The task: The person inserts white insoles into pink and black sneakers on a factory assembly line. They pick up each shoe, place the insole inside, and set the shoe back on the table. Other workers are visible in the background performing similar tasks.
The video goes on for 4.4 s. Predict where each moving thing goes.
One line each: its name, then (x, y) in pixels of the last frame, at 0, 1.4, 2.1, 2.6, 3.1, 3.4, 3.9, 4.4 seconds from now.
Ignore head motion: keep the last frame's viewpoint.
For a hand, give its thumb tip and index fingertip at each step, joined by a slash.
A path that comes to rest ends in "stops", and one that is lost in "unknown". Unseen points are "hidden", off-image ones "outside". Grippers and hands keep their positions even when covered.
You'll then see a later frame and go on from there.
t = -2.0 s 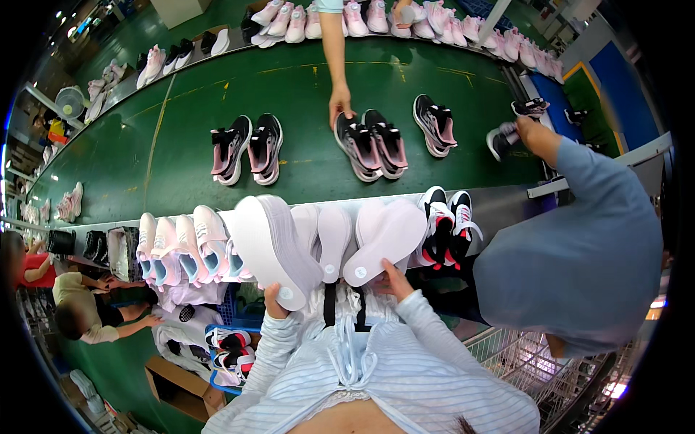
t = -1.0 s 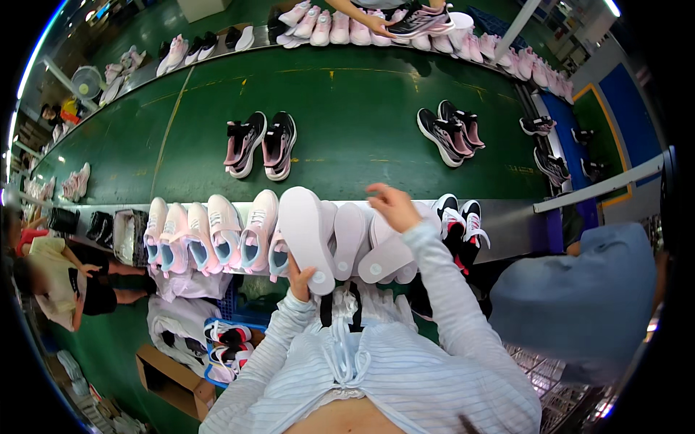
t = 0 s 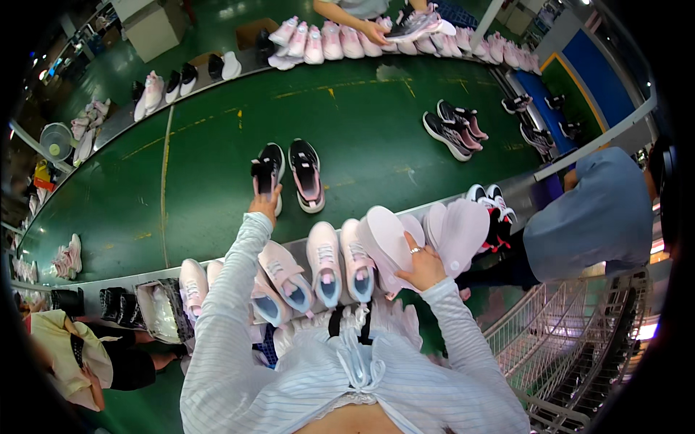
stack of white insoles: (388, 247) (400, 237) stops
white insole: hidden hidden hidden hidden hidden (465, 227) (469, 232) (413, 199)
black and pink sneaker: (268, 176) (297, 183) (294, 188) (284, 181) (284, 190) (283, 189) (281, 188) (256, 180)
left hand: (273, 215)/(281, 186) (300, 196)/(297, 183) (324, 194)/(321, 186) (307, 199)/(303, 194) (290, 200)/(285, 196) (260, 176)/(267, 178) (265, 179)/(268, 180) (179, 247)/(181, 255)
right hand: (402, 273)/(412, 233) (303, 195)/(306, 194) (317, 219)/(320, 202) (307, 220)/(313, 218) (431, 204)/(439, 199) (463, 230)/(487, 226) (458, 245)/(490, 235) (416, 207)/(415, 206)

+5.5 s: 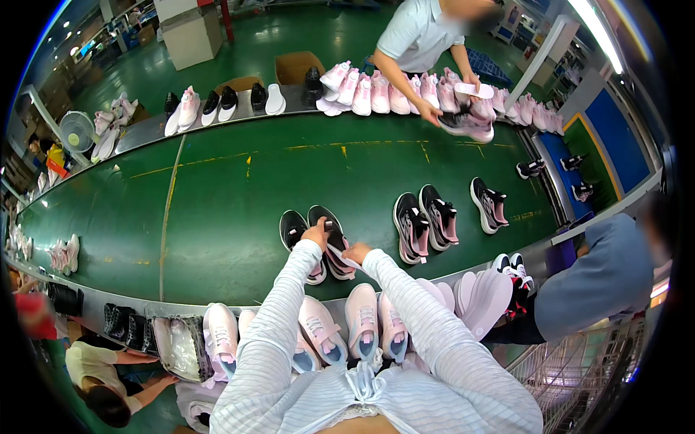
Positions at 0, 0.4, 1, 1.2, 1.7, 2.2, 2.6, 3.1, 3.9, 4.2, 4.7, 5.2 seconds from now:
white insole: hidden hidden hidden hidden hidden hidden hidden hidden (441, 305) (438, 309) (455, 294) (423, 270)
black and pink sneaker: (330, 240) (329, 232) (328, 232) (326, 237) (320, 235) (341, 238) (319, 238) (323, 239) (317, 246) (321, 248) stops
left hand: (328, 233)/(325, 217) (324, 237)/(320, 221) (317, 243)/(313, 226) (315, 242)/(311, 226) (315, 248)/(312, 232) (311, 245)/(313, 232) (352, 265)/(349, 259) (351, 267)/(346, 261) (292, 237)/(301, 234) (294, 245)/(290, 242) (161, 322)/(156, 319) (213, 287)/(210, 281)
right hand: (342, 254)/(349, 256) (325, 250)/(330, 253) (325, 255)/(326, 257) (326, 258)/(330, 259) (319, 258)/(322, 256) (314, 247)/(319, 243) (339, 288)/(341, 280) (342, 274)/(346, 268) (440, 319)/(452, 302) (435, 335)/(454, 305) (455, 325)/(471, 302) (430, 292)/(431, 281)

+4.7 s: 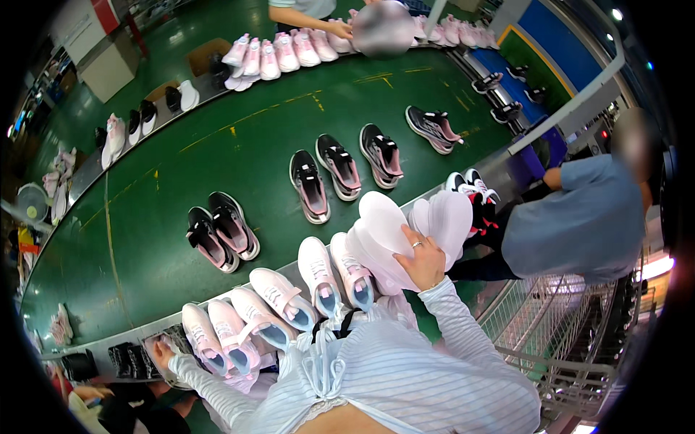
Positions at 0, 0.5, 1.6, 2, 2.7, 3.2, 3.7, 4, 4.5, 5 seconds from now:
white insole: (388, 225) (348, 209) hidden hidden hidden hidden hidden hidden hidden hidden
white insole: hidden hidden hidden hidden hidden hidden (452, 228) (456, 226) (391, 214) (342, 191)
black and pink sneaker: (309, 187) (309, 187) (283, 190) (283, 192) (284, 194) (274, 201) (283, 202) (280, 198) (259, 197) (259, 197)
left hand: (152, 341)/(148, 341) (175, 290)/(171, 286) (280, 208)/(276, 198) (277, 212)/(274, 198) (300, 217)/(296, 218) (283, 228)/(278, 228) (256, 197)/(262, 197) (254, 200)/(259, 197) (248, 217)/(247, 221) (162, 374)/(156, 377)
right hand: (400, 258)/(408, 228) (362, 230)/(360, 217) (283, 210)/(287, 209) (281, 212)/(284, 212) (294, 239)/(293, 235) (310, 222)/(307, 220) (452, 229)/(477, 221) (447, 243)/(479, 228) (389, 204)/(389, 206) (315, 187)/(319, 189)

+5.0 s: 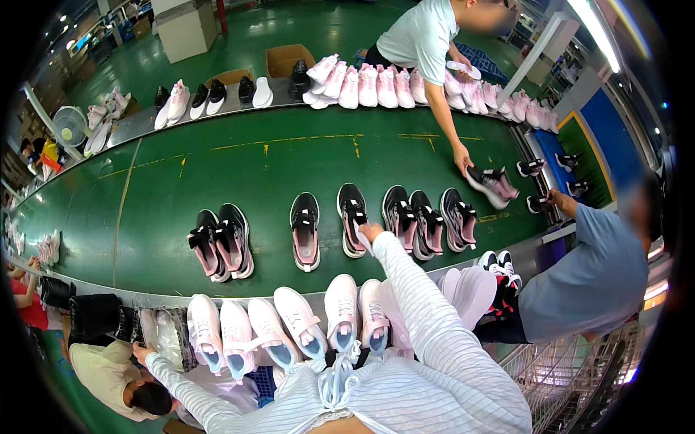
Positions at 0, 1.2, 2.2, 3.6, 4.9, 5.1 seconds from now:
black and pink sneaker: (352, 218) (335, 221) (308, 226) (288, 228) stops
black and pink sneaker: (399, 218) (399, 218) (399, 218) (365, 219) (327, 226) (326, 225)
left hand: (141, 359)/(134, 359) (328, 231)/(323, 221) (313, 239)/(316, 236) (358, 251)/(352, 242) (326, 237)/(324, 230) (319, 234)/(316, 229)
right hand: (341, 229)/(344, 231) (321, 236)/(323, 232) (326, 263)/(328, 256) (415, 324)/(428, 290) (321, 232)/(322, 229) (322, 233)/(320, 235)

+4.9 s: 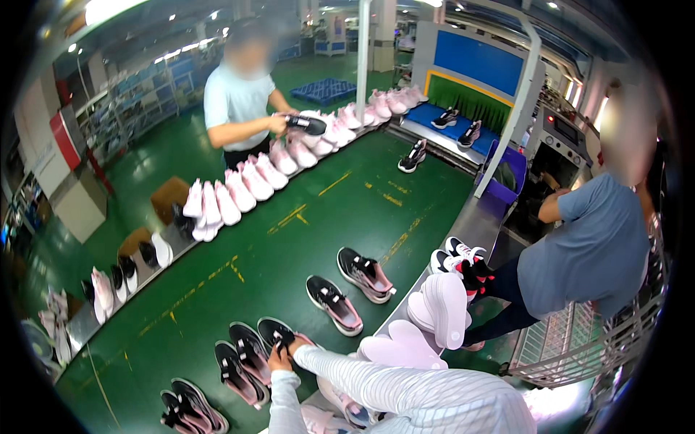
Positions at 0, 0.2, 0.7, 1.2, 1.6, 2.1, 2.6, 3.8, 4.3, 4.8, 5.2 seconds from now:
white insole: hidden hidden hidden hidden hidden hidden (446, 298) (386, 291) (343, 338) (314, 333) hidden
black and pink sneaker: (280, 339) (280, 338) (293, 340) (285, 342) (280, 347) (279, 354) (270, 352) (256, 362) stops
black and pink sneaker: (333, 305) (333, 305) (333, 305) (333, 305) (333, 305) (333, 305) (333, 305) (333, 305) (312, 325) (306, 329) (297, 324)
left hand: (286, 347)/(282, 341) (279, 347)/(275, 343) (300, 354)/(297, 347) (307, 342)/(301, 337) (301, 349)/(294, 343) (286, 356)/(277, 352) (256, 347)/(259, 346) outside (309, 333)/(295, 319) (298, 323)/(296, 326) (301, 340)/(293, 327)
right hand: (283, 342)/(284, 338) (283, 344)/(285, 345) (315, 373)/(317, 368) (310, 374)/(309, 371) (305, 372)/(305, 371) (379, 330)/(375, 322) (446, 314)/(466, 290) (391, 290)/(389, 292) (342, 339)/(341, 341) (318, 337)/(324, 336) (303, 331)/(307, 330)

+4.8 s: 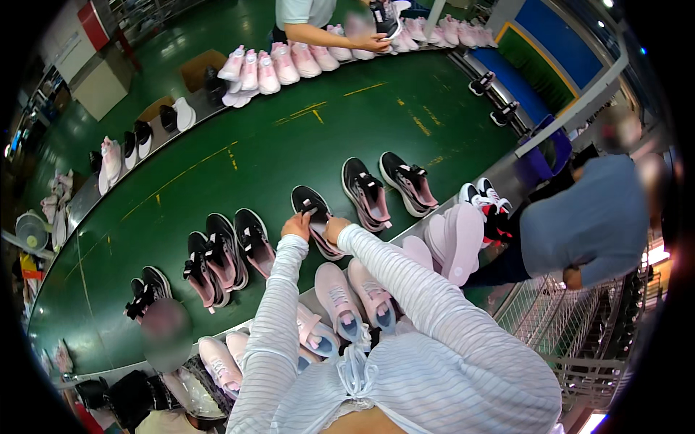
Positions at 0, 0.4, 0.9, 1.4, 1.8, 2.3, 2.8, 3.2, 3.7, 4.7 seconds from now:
white insole: hidden hidden hidden hidden hidden (401, 265) (415, 254) (372, 226) (324, 232) hidden
black and pink sneaker: (316, 220) (303, 216) (304, 219) (303, 223) (301, 224) (277, 228) (255, 231) stops
black and pink sneaker: (366, 194) (366, 194) (366, 194) (366, 194) (366, 194) (366, 194) (349, 202) (332, 207) (308, 219) (305, 224)
left hand: (308, 214)/(304, 216) (305, 233)/(300, 216) (305, 235)/(295, 223) (306, 246)/(304, 244) (294, 255)/(292, 251) (278, 244)/(275, 240) (343, 216)/(329, 195) (327, 199)/(318, 196) (317, 219)/(308, 215) (318, 227)/(306, 216)
right hand: (323, 234)/(329, 234) (309, 224)/(312, 224) (312, 239)/(313, 238) (323, 260)/(325, 256) (320, 262)/(321, 261) (412, 288)/(424, 261) (428, 285)/(433, 254) (390, 248)/(391, 238) (329, 233)/(333, 233) (329, 237)/(328, 232)

